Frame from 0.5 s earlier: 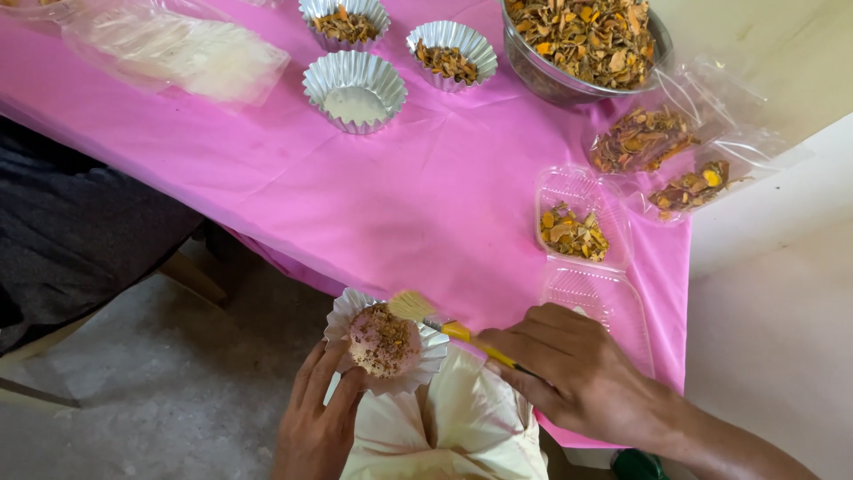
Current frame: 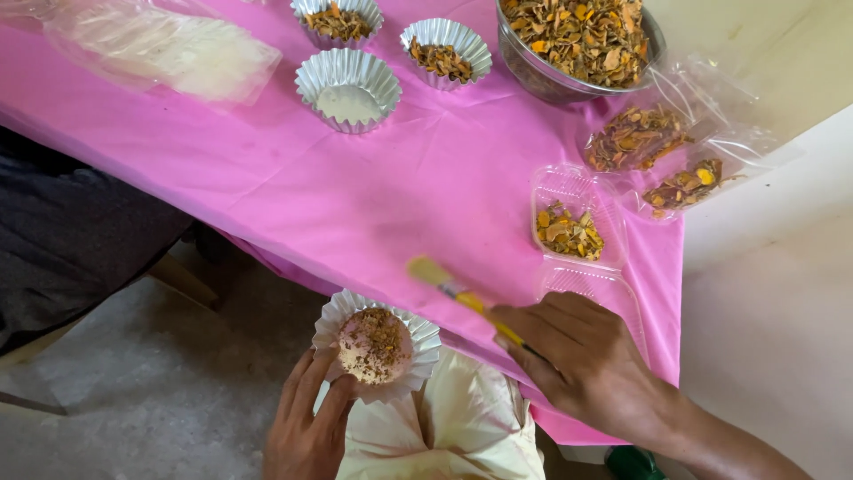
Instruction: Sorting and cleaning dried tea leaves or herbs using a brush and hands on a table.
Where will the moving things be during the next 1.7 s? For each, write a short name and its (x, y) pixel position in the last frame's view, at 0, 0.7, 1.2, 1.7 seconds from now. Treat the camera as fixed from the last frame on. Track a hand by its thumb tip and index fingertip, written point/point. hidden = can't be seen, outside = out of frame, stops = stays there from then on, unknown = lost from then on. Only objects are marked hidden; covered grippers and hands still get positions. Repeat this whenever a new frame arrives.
fluted metal tin with herb crumbs: (377, 345) (374, 348) (301, 311) (278, 168)
yellow-handled paintbrush: (473, 304) (481, 323) (525, 279) (554, 216)
left hand: (351, 389)/(351, 383) (347, 395)/(348, 389) (242, 382)/(261, 365) (250, 230)/(252, 208)
right hand: (500, 350)/(489, 318) (494, 341)/(481, 315) (545, 321)/(537, 280) (566, 246)/(560, 209)

